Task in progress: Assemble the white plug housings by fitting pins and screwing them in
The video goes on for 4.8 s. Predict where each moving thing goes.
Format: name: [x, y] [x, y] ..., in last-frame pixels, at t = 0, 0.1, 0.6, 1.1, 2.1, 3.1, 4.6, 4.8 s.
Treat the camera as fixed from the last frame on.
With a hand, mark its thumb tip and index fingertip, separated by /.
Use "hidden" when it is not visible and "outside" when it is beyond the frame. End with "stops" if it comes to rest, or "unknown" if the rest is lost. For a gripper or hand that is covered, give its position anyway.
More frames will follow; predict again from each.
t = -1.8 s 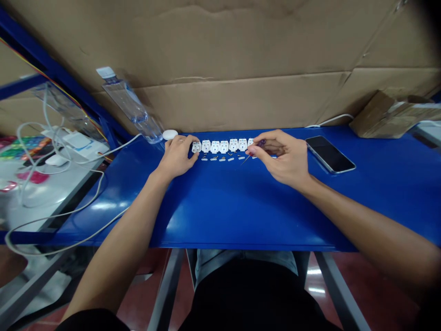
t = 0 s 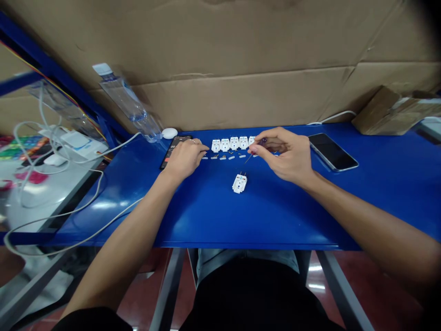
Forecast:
white plug housing: [240, 183] [240, 183] [240, 183] [240, 183] [239, 184] [234, 172] stops
small metal pin: [205, 158] [205, 158] [205, 158] [205, 158] [205, 158] [205, 158] [231, 172] hidden
left hand: [204, 152]/[209, 152] [205, 152]/[210, 153] [225, 159]/[225, 159] [237, 173]/[237, 164] [236, 196]/[235, 183] [204, 159]/[208, 161] [230, 179]/[234, 178] [234, 179]/[236, 179]
right hand: [249, 150]/[254, 143] [249, 150]/[254, 143] [252, 149]/[256, 141] [252, 154]/[252, 144] [256, 152]/[254, 128] [256, 155]/[251, 136] [254, 156]/[249, 140] [254, 155]/[249, 139]

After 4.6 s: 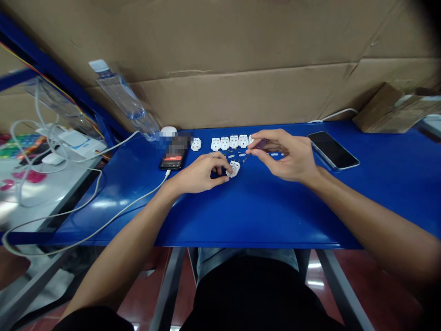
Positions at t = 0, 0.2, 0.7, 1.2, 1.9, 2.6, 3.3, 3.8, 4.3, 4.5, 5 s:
small purple screwdriver: [256, 149] [256, 148] [255, 149] [256, 148] [256, 148] [256, 149] [254, 152] [252, 154] stops
left hand: [230, 177]/[234, 176] [234, 177]/[236, 177] [238, 177]/[241, 179] [232, 174]/[234, 177] [234, 170]/[241, 170] [240, 172]/[235, 165] [241, 173]/[235, 165] [245, 174]/[239, 167] [244, 175]/[240, 168] [245, 175]/[240, 169] [239, 177]/[240, 170]
right hand: [254, 154]/[249, 138] [254, 154]/[249, 137] [253, 155]/[249, 138] [254, 154]/[250, 139] [254, 154]/[251, 136] [251, 155]/[252, 136] [251, 160]/[248, 140] [249, 163]/[241, 144] [249, 163]/[241, 145] [248, 163]/[240, 145] [247, 164]/[238, 148]

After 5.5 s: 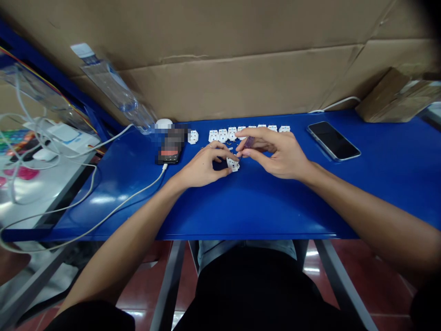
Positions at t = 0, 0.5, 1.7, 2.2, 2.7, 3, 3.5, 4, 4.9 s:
small purple screwdriver: [246, 147] [247, 145] [256, 136] [262, 129] [260, 134] [258, 136] [257, 136] [257, 136] [251, 145]
left hand: [234, 171]/[240, 163] [236, 172]/[241, 164] [232, 164]/[236, 169] [232, 157]/[234, 163] [232, 166]/[234, 168] [234, 162]/[236, 165] [238, 159]/[238, 161] [240, 162]/[234, 160] [242, 162]/[237, 159]
right hand: [246, 156]/[233, 137] [247, 154]/[235, 130] [253, 146]/[246, 122] [261, 136]/[256, 112] [257, 140]/[251, 117] [255, 142]/[250, 119] [254, 143]/[248, 121] [254, 144]/[248, 122] [249, 154]/[238, 132]

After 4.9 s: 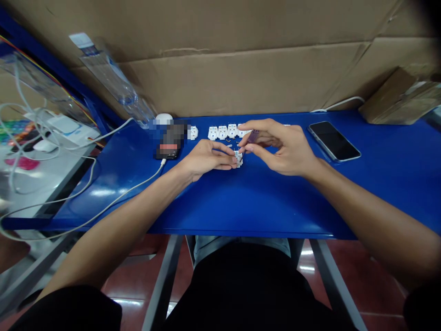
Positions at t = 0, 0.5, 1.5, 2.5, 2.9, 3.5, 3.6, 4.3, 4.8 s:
left hand: [240, 160]/[236, 157] [241, 161]/[237, 157] [235, 165]/[237, 162] [234, 163]/[238, 165] [234, 162]/[236, 163] [232, 162]/[237, 165] stops

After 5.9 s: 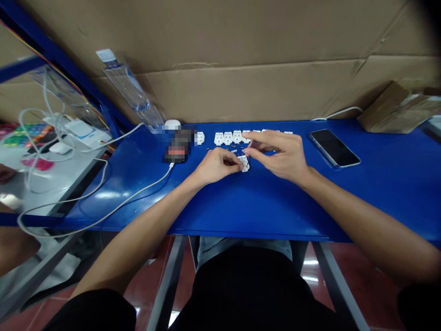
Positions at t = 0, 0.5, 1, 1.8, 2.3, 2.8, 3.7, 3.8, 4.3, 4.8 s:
small purple screwdriver: [250, 146] [250, 147] [253, 146] [254, 144] [264, 136] [262, 142] [257, 147] [257, 147] [255, 149] [252, 151]
left hand: [244, 167]/[244, 170] [244, 166]/[245, 169] [240, 172]/[244, 168] [241, 176]/[243, 162] [206, 150]/[208, 152] [241, 164]/[241, 166] [244, 166]/[244, 169] [244, 166]/[244, 169] [244, 167]/[244, 170] [241, 171]/[242, 169]
right hand: [248, 151]/[242, 136] [249, 151]/[241, 137] [256, 149]/[245, 139] [252, 148]/[249, 138] [260, 137]/[259, 128] [261, 143]/[263, 135] [253, 154]/[251, 141] [253, 155]/[249, 141] [252, 155]/[248, 142] [251, 156]/[243, 139]

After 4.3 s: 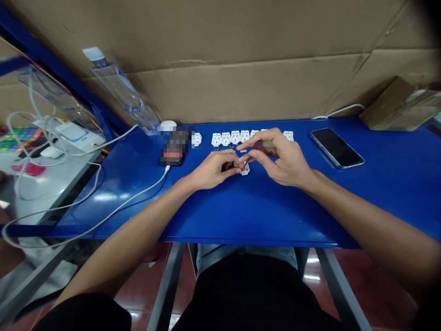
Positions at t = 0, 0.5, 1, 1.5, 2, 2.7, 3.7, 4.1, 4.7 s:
small purple screwdriver: [254, 151] [251, 153] [249, 151] [248, 154] [248, 152] [248, 152] [246, 153] [245, 154] [250, 155]
left hand: [242, 169]/[243, 172] [240, 174]/[241, 171] [241, 173]/[244, 170] [244, 175]/[246, 172] [244, 174]/[246, 171] [243, 174]/[245, 171] [244, 173]/[245, 171] [243, 173]/[244, 172] [248, 180]/[243, 174]
right hand: [251, 158]/[246, 144] [249, 158]/[241, 141] [249, 158]/[238, 135] [246, 159]/[238, 140] [247, 157]/[235, 138] [247, 155]/[240, 143] [246, 156]/[233, 145] [247, 156]/[233, 148] [245, 154]/[248, 148]

